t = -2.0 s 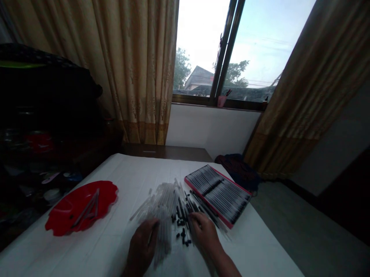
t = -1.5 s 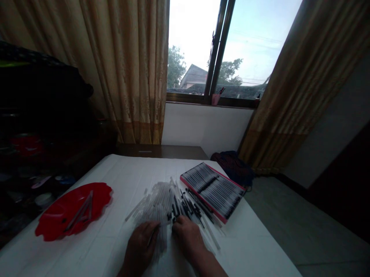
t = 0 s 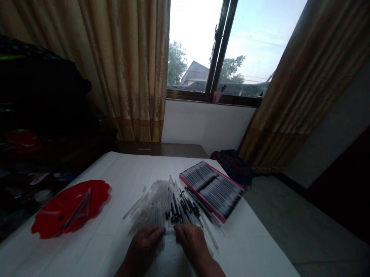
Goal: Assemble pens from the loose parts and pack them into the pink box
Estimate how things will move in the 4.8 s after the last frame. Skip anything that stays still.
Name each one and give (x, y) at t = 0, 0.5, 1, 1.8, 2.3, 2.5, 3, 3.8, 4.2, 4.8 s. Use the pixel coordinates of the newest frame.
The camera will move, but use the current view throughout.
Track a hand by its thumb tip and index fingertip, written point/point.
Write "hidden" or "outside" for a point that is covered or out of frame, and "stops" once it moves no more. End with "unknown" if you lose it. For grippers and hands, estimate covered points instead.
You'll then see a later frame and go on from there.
clear plastic pen: (168, 232) (169, 230) (169, 230) (169, 232) (170, 235) (170, 234) (172, 235) (181, 225) (176, 224) (172, 228)
small clear pen cap: hidden hidden hidden hidden hidden hidden hidden (133, 207) (140, 217) (155, 225)
left hand: (159, 236)/(165, 231) (157, 234)/(165, 229) (158, 235)/(165, 230) (159, 235)/(165, 229) (162, 237)/(166, 232) (162, 236)/(165, 232) (161, 236)/(161, 237) (132, 211)/(134, 211) (139, 220)/(143, 215) (152, 228)/(157, 223)
right hand: (175, 224)/(176, 241) (176, 226)/(176, 234) (178, 229)/(177, 234) (178, 230)/(176, 236) (178, 229)/(179, 245) (184, 224)/(183, 244) (181, 227)/(175, 228) (193, 231)/(188, 225) (189, 230)/(184, 225) (189, 230)/(183, 228)

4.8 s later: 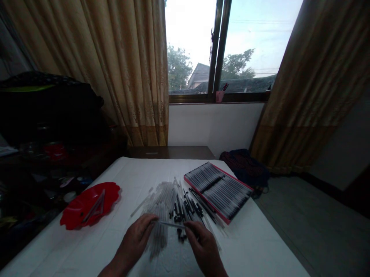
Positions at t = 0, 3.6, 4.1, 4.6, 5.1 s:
clear plastic pen: (172, 225) (233, 203) (235, 202) hidden hidden
right hand: (186, 228)/(183, 226) (227, 203)/(223, 199) (227, 204)/(224, 201) (219, 228)/(216, 221) (217, 227)/(214, 221)

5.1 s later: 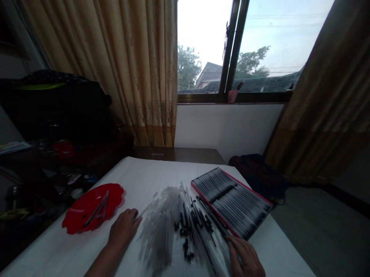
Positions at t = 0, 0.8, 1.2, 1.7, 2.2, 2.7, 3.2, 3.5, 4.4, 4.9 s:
clear plastic pen barrel: (142, 213) (160, 250) (167, 244) (168, 245) (180, 238) (156, 233) (157, 235) (156, 239) (164, 253) (161, 249)
thin black ink refill: hidden hidden hidden (195, 215) (197, 226) (183, 253) (177, 251) (163, 242) hidden hidden
left hand: (139, 218)/(138, 219) (168, 245)/(170, 242) (173, 249)/(174, 244) (173, 250)/(175, 243) (173, 252)/(175, 242) (162, 238)/(166, 237) (163, 241)/(166, 239) (166, 247)/(167, 242) (172, 254)/(176, 245) (164, 248)/(168, 241)
right hand: (230, 247)/(226, 239) (220, 240)/(214, 232) (195, 222)/(196, 226) (194, 221)/(193, 222) (205, 228)/(196, 222) (192, 258)/(187, 258) (185, 258)/(178, 257) (180, 259)/(174, 244) (172, 243)/(177, 246) (179, 204)/(181, 205)

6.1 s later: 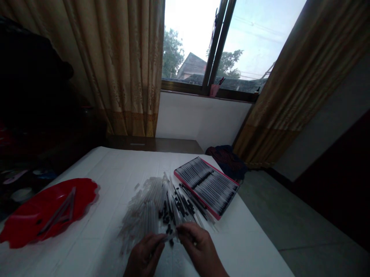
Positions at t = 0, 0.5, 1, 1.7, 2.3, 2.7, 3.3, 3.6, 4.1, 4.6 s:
clear plastic pen barrel: (164, 239) (168, 242) (170, 241) (172, 243) (171, 242) (171, 241) (171, 257) (183, 236) (183, 238) (180, 242)
small black pen plug: (177, 232) (178, 238) (180, 237) (183, 239) (182, 238) (181, 238) hidden hidden hidden hidden
small clear pen cap: hidden hidden hidden hidden hidden hidden hidden hidden (118, 225) (131, 231)
left hand: (163, 246)/(168, 239) (165, 249)/(169, 242) (165, 250)/(169, 243) (167, 250)/(171, 245) (165, 249)/(169, 242) (164, 248)/(167, 239) (160, 262)/(163, 256) (127, 237)/(129, 235) (120, 230)/(119, 230) (133, 229)/(131, 224)
right hand: (179, 233)/(176, 234) (181, 237)/(181, 242) (181, 234)/(178, 244) (186, 238)/(184, 245) (184, 239)/(183, 245) (182, 233)/(183, 244) (181, 257)/(178, 257) (195, 243)/(189, 240) (195, 248)/(188, 239) (193, 252)/(186, 244)

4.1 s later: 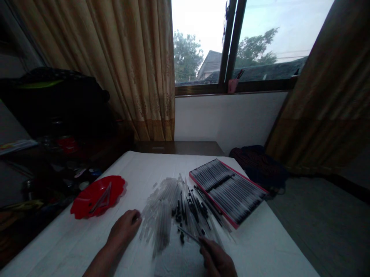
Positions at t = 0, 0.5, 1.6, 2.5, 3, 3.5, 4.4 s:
clear plastic pen barrel: (192, 237) (187, 239) (178, 245) (189, 251) (250, 205) (247, 204) hidden
small clear pen cap: (139, 215) (145, 220) (163, 238) hidden hidden hidden hidden
left hand: (140, 219)/(140, 219) (146, 218)/(147, 215) (167, 240)/(165, 239) (177, 250)/(181, 247) unknown
right hand: (203, 250)/(198, 240) (198, 251)/(193, 243) (191, 254)/(185, 248) (203, 258)/(198, 257) (241, 203)/(237, 201) (236, 204)/(232, 201) (201, 215)/(202, 213)

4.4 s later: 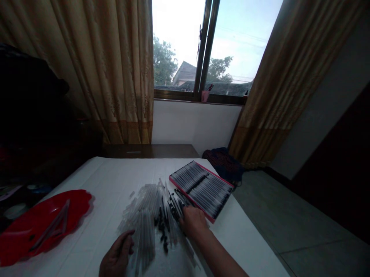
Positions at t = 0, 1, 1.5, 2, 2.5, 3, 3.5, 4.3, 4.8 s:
clear plastic pen barrel: hidden (184, 217) (207, 227) (213, 232) (213, 234) (209, 236) (189, 241) (185, 241) (203, 234)
thin black ink refill: hidden hidden hidden hidden (192, 217) (170, 217) (165, 219) (180, 234) hidden
left hand: (133, 239)/(133, 233) (135, 240)/(135, 234) (143, 244)/(144, 233) (188, 224)/(190, 225) (190, 221)/(191, 225) (174, 217)/(170, 218) (166, 217)/(164, 218) (179, 240)/(179, 233) (177, 241)/(183, 240)
right hand: (183, 219)/(184, 216) (184, 213)/(183, 218) (208, 228)/(207, 215) (214, 236)/(209, 223) (212, 234)/(208, 224) (206, 239)/(201, 236) (192, 249)/(189, 248) (187, 251)/(182, 247) (205, 243)/(201, 231)

